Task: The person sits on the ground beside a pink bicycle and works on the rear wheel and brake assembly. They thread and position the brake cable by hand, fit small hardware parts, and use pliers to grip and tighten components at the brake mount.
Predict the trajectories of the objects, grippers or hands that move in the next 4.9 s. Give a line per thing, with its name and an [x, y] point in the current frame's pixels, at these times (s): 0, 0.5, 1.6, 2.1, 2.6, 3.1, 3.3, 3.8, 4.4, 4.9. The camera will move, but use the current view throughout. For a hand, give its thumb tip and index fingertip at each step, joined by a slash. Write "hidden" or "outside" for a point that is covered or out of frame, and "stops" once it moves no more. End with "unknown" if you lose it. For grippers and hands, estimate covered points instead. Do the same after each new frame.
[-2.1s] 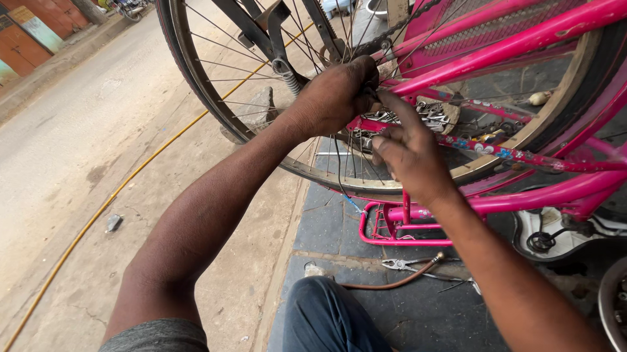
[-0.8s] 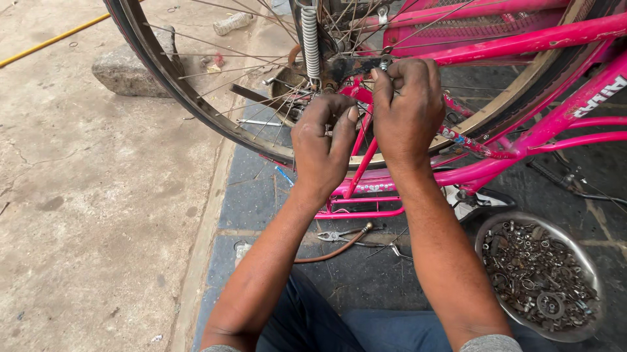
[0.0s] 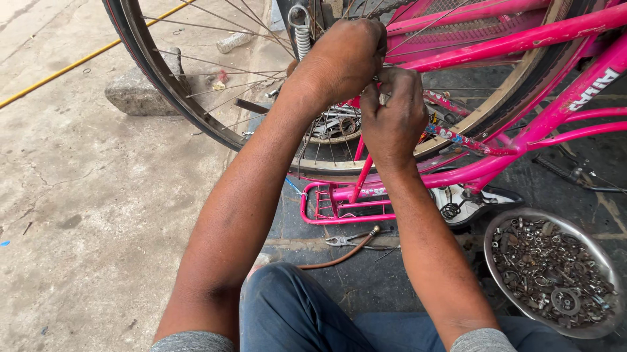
thin black brake cable: [305, 152] [303, 151] [302, 154] [304, 152] [304, 152] [303, 151] [302, 153] [309, 149] [316, 137] [325, 133]
left hand: [378, 58]/[374, 52] [380, 61]/[376, 52] [376, 47]/[367, 39] [375, 48]/[367, 42] [375, 49]/[367, 43] [375, 46]/[368, 43] [377, 47]/[370, 44] [371, 48]/[360, 40] [357, 53]/[334, 49] [368, 56]/[350, 53]
right hand: [371, 85]/[385, 80] [372, 84]/[385, 78] [366, 81]/[383, 82] [367, 86]/[383, 81] [371, 88]/[376, 82] [364, 83]/[377, 82] [381, 91]/[396, 92] [369, 112]/[359, 93] [360, 110]/[343, 88] [356, 113]/[341, 88]

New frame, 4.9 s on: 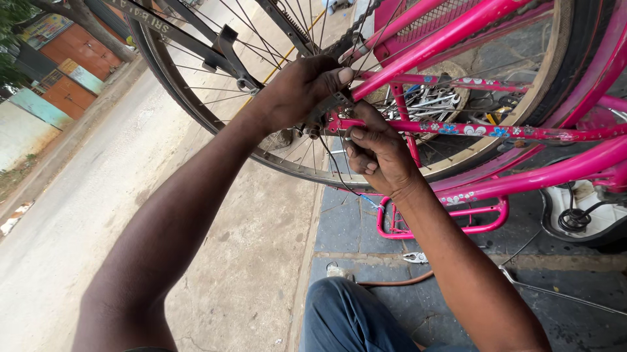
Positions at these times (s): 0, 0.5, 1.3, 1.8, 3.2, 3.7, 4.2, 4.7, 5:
thin black brake cable: [331, 158] [333, 160] [331, 164] [330, 164] [331, 163] [332, 164] [331, 164] [332, 166] [330, 181]
left hand: [349, 75]/[344, 74] [342, 89]/[336, 87] [345, 88]/[345, 81] [338, 90]/[338, 83] [343, 78]/[338, 75] [343, 88]/[339, 84] [336, 86]/[336, 83] [336, 98]/[328, 82] [346, 120]/[334, 97]
right hand: [356, 132]/[345, 110] [355, 132]/[345, 104] [374, 68]/[362, 58] [361, 73]/[355, 62] [365, 77]/[355, 64] [362, 78]/[345, 61] [361, 75]/[346, 59] [353, 75]/[341, 60] [355, 76]/[344, 64]

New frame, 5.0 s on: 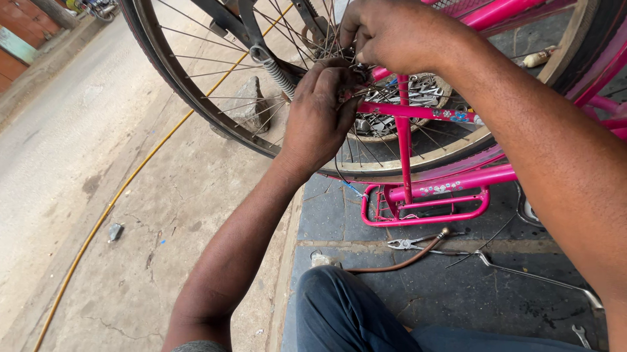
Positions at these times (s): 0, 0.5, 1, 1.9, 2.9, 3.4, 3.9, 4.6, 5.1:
thin black brake cable: [336, 164] hidden hidden [330, 159] stops
left hand: [356, 101]/[346, 76] [359, 88]/[353, 77] [366, 87]/[357, 80] [363, 80]/[362, 60] [361, 74]/[365, 66] [358, 77]/[362, 65] [361, 71]/[361, 63] [364, 80]/[354, 52] [360, 70]/[352, 62]
right hand: [363, 57]/[351, 43] [367, 55]/[353, 39] [383, 62]/[351, 37] [395, 95]/[389, 64] [383, 88]/[382, 91] [375, 87]/[373, 81] [371, 82]/[372, 82] [378, 79]/[379, 82] [376, 79]/[376, 80]

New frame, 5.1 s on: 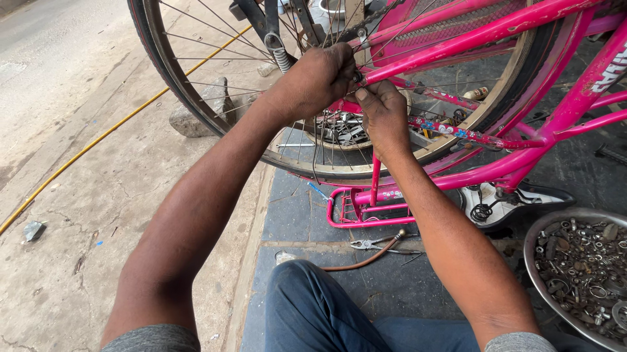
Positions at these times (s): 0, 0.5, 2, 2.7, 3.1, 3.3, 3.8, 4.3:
left hand: [348, 78]/[342, 70] [351, 74]/[347, 57] [350, 82]/[350, 63] [348, 62]/[352, 38] [351, 66]/[350, 57] [355, 68]/[354, 59] [361, 74]/[364, 62] [366, 62]/[370, 58]
right hand: [359, 89]/[358, 90] [357, 84]/[355, 80] [355, 84]/[353, 86] [356, 81]/[353, 88] [358, 80]/[355, 89] [358, 80]/[354, 86] [426, 239]/[424, 237] [390, 132]/[387, 127]

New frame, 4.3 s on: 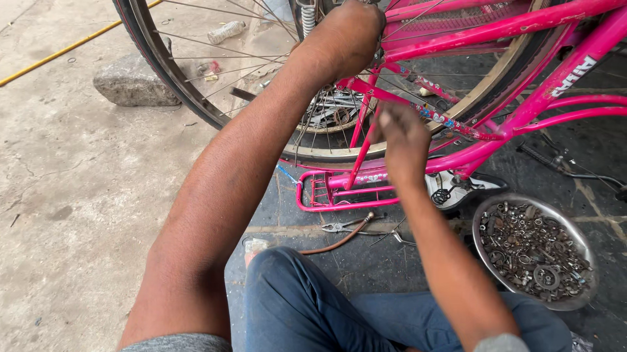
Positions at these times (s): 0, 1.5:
right hand: [385, 116]/[381, 111] [374, 64]/[383, 58]

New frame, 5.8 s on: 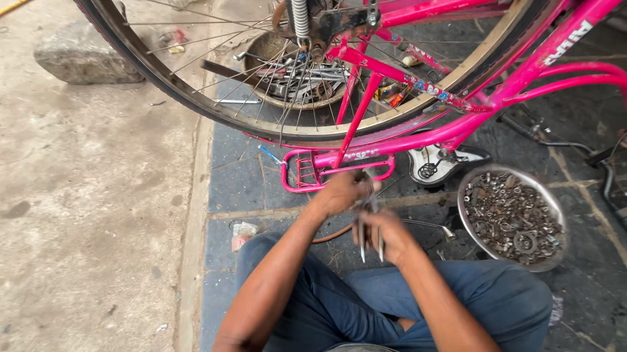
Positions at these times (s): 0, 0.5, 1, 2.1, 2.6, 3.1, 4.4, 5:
steel pliers: [369, 215] [399, 154] [401, 88] [404, 85] [391, 77] [397, 80] [391, 76] [397, 76]
left hand: [374, 180]/[363, 176] [394, 122]/[404, 109] [379, 54]/[403, 35] [402, 39]/[419, 33] [405, 36]/[412, 47] [402, 32]/[404, 43] [372, 34]/outside [379, 49]/outside
right hand: [362, 210]/[357, 208] [406, 187]/[402, 187] [418, 138]/[390, 118] [481, 131]/[423, 119] [379, 156]/[402, 139] [440, 123]/[398, 137] [433, 115]/[388, 105] [414, 136]/[386, 112]

